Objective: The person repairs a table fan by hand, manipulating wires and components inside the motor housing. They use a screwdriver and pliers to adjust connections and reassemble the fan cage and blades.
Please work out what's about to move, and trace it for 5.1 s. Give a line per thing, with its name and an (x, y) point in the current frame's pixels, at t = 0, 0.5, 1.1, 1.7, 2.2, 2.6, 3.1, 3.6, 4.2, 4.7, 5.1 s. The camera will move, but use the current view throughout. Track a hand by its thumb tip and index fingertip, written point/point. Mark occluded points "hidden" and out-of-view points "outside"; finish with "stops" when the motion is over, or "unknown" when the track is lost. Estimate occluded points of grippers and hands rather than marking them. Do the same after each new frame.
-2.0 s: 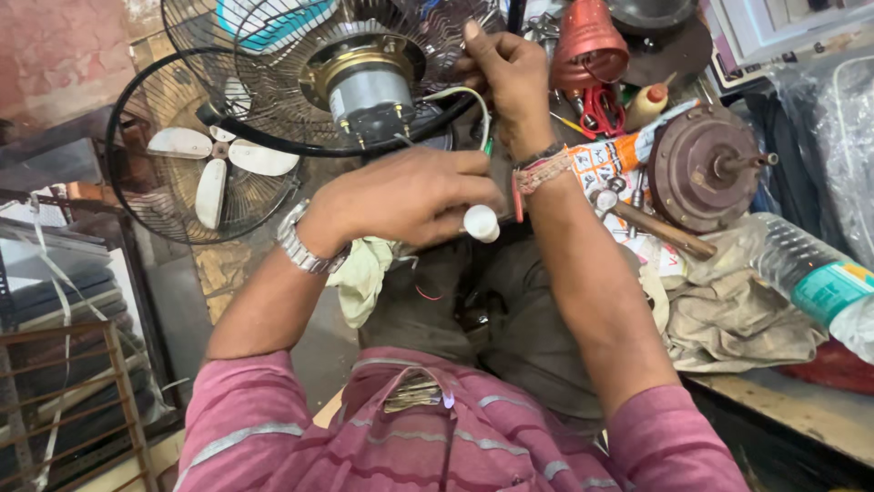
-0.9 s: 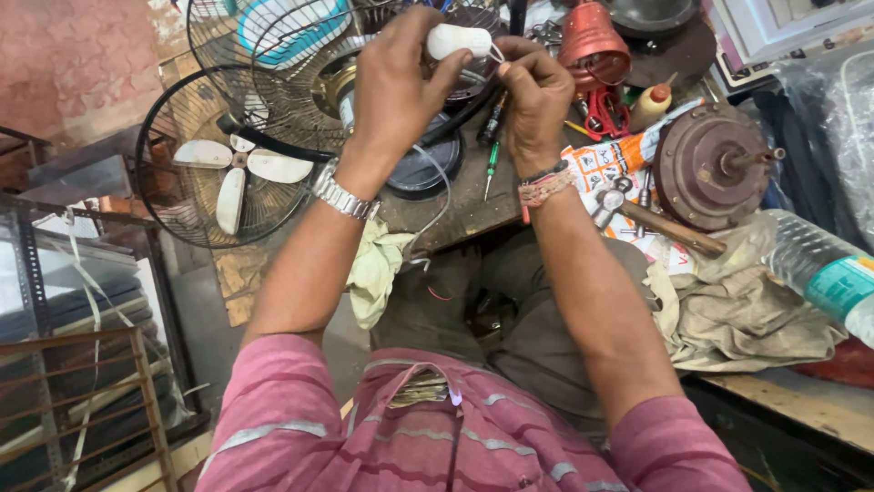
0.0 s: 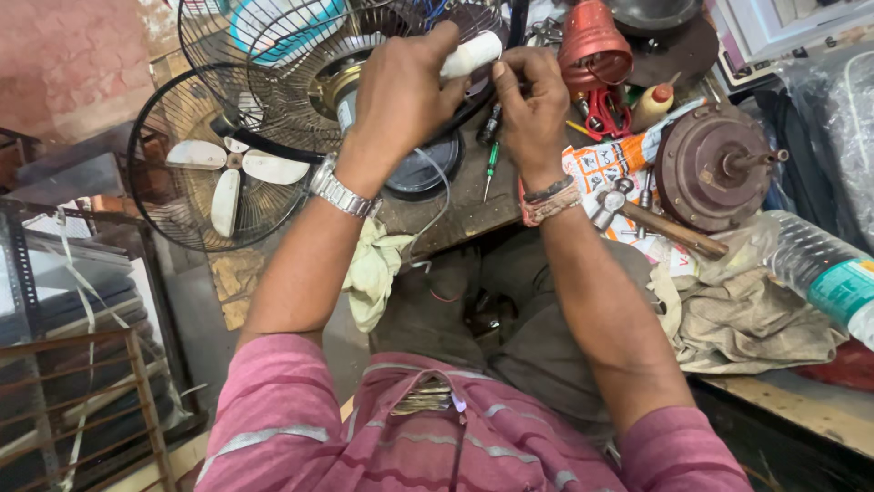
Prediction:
white cylindrical capacitor: (471, 53) (479, 51) (493, 49) (498, 42) stops
left hand: (465, 75)/(446, 54) (465, 76)/(451, 60) (479, 73)/(503, 31) (487, 67)/(491, 29) (494, 60)/(492, 36) (489, 67)/(489, 36) (490, 59)/(490, 31) (495, 68)/(491, 37) (489, 65)/(489, 35) (490, 64)/(494, 30) (492, 58)/(492, 34)
right hand: (499, 65)/(502, 66) (503, 60)/(507, 60) (501, 68)/(505, 66) (502, 66)/(501, 67) (506, 64)/(512, 66) (515, 67)/(519, 68) (508, 59)/(512, 59) (503, 72)/(518, 59) (508, 54)/(515, 52) (506, 70)/(519, 66) (507, 60)/(513, 58)

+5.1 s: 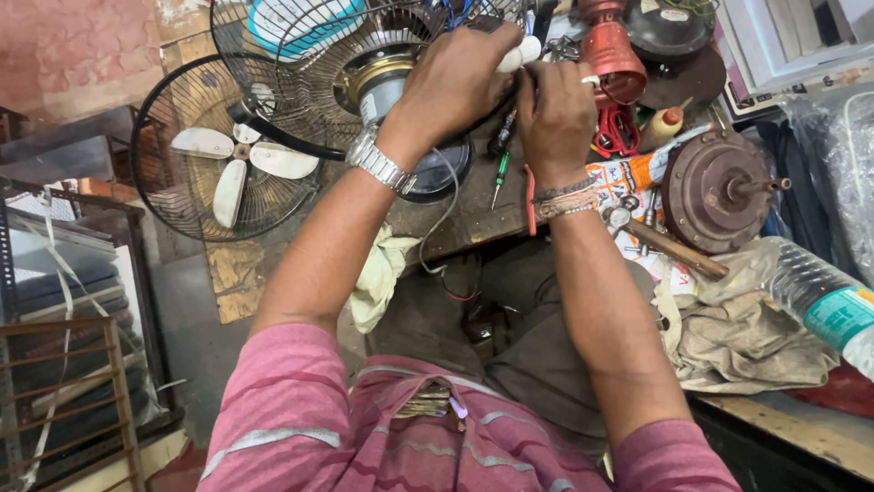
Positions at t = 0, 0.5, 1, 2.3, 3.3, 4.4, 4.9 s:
left hand: (510, 69)/(512, 47) (496, 75)/(513, 41) (501, 72)/(515, 41) (505, 70)/(512, 46) (498, 72)/(508, 47) (313, 81)/(243, 11) (286, 123)/(229, 113)
right hand: (523, 73)/(529, 72) (528, 72)/(521, 82) (524, 78)/(528, 73) (530, 71)/(535, 65) (532, 72)/(522, 85) (511, 62)/(532, 40) (566, 73)/(576, 54)

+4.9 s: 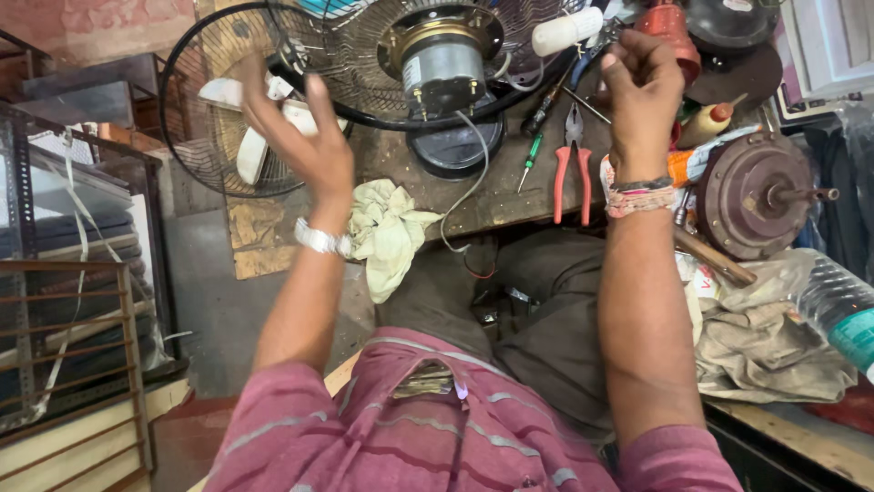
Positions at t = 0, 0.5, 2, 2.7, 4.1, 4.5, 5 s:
grey fan cable: (479, 180) (479, 180) (534, 156) (580, 157) (575, 132) (527, 159) (490, 140)
pale yellow rag: (385, 232) (385, 232) (385, 232) (385, 232) (387, 218) (396, 199) (494, 210)
left hand: (319, 82)/(262, 66) (482, 190)/(471, 160) (417, 213)/(416, 217) (518, 192)/(515, 178) (395, 265)/(393, 204) (380, 194)/(384, 184) (488, 174)/(489, 167)
right hand: (610, 58)/(623, 39) (518, 89)/(508, 95) (543, 118)/(547, 109) (519, 208)/(513, 181) (548, 135)/(535, 145) (515, 232)/(536, 226) (527, 165)/(537, 173)

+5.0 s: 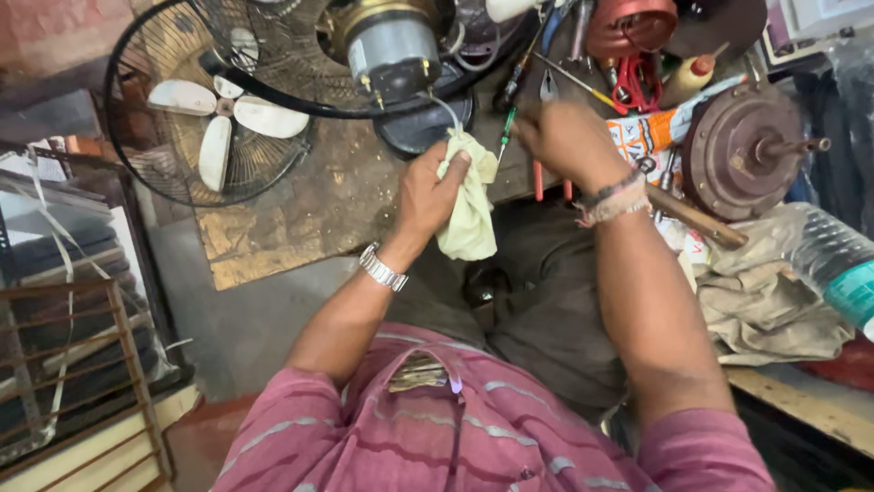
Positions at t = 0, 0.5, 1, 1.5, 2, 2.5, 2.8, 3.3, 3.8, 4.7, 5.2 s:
grey fan cable: (455, 123) (439, 156) (445, 153) (494, 160) (527, 150) (514, 152) (496, 193) (531, 134) (559, 105) (572, 114) (569, 120)
pale yellow rag: (467, 198) (399, 239) (303, 232) (263, 230) (274, 233) (303, 231) stops
left hand: (464, 154)/(466, 147) (402, 219)/(397, 206) (313, 223)/(311, 205) (274, 215)/(267, 198) (352, 223)/(329, 177) (444, 172)/(444, 159) (457, 175)/(450, 191) (416, 147)/(426, 133) (455, 159)/(458, 159) (448, 164)/(440, 155) (454, 183)/(446, 166)
right hand: (506, 139)/(517, 147) (447, 112)/(438, 130) (451, 88)/(448, 110) (466, 105)/(478, 117) (524, 67)/(499, 73) (514, 83)/(518, 69) (459, 165)/(460, 112) (433, 218)/(420, 173) (494, 163)/(483, 145) (499, 119)/(510, 113) (497, 129)/(503, 119)

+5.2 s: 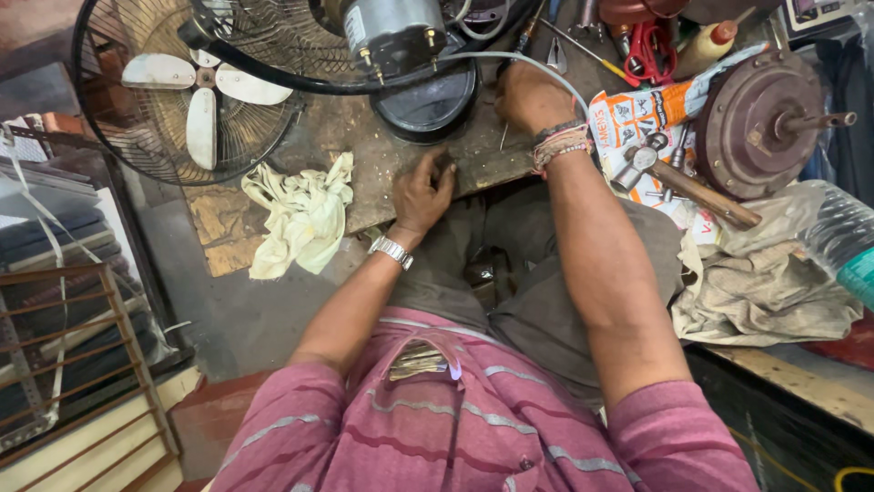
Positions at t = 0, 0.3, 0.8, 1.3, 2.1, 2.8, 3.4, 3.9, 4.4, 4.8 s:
grey fan cable: (575, 93) (571, 95) (558, 103) (550, 107) (540, 100) (528, 119) (506, 139) (513, 133) (526, 128) (518, 120)
green tester screwdriver: (504, 134) (504, 134) (504, 134) (504, 134) (504, 134) (504, 134) (504, 134) (504, 134) (504, 134) (466, 121)
left hand: (455, 162)/(446, 144) (455, 160)/(446, 144) (453, 159)/(444, 145) (455, 158)/(449, 150) (455, 162)/(450, 159) (450, 162)/(441, 164) (451, 165)/(446, 161) stops
right hand: (499, 103)/(505, 92) (492, 100)/(510, 84) (483, 115)/(502, 78) (468, 100)/(490, 83) (475, 76)/(475, 74) (497, 104)/(503, 86) (467, 102)/(477, 97) (475, 124)/(497, 107) (483, 102)/(483, 107) (468, 99)/(469, 96)

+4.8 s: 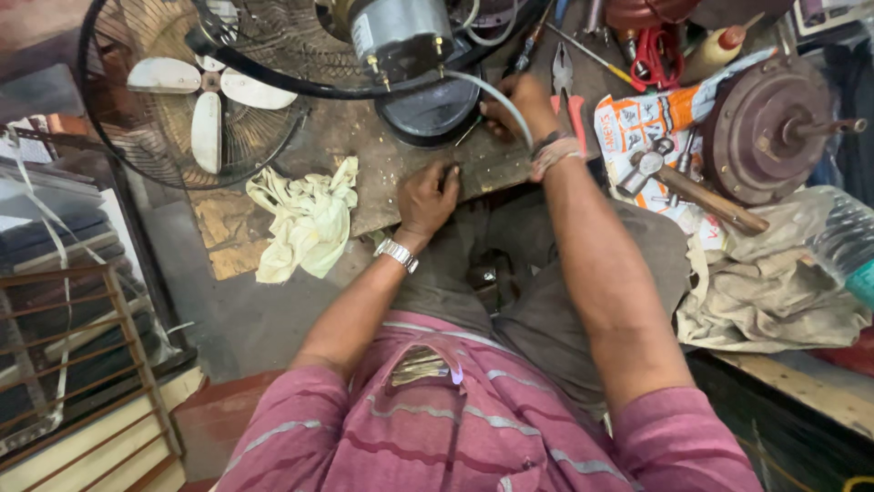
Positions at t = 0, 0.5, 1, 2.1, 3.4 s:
white cylindrical capacitor: hidden hidden hidden outside (533, 76)
table fan with black cage and silver motor: (396, 10) (396, 10) (396, 10) (396, 10) (385, 40)
left hand: (455, 168)/(451, 164) (456, 168)/(451, 166) (455, 167)/(446, 171) (332, 121)/(266, 111) (205, 115)/(144, 84)
right hand: (472, 102)/(474, 99) (475, 93)/(480, 84) (478, 91)/(476, 87) outside (550, 91)/(561, 57)

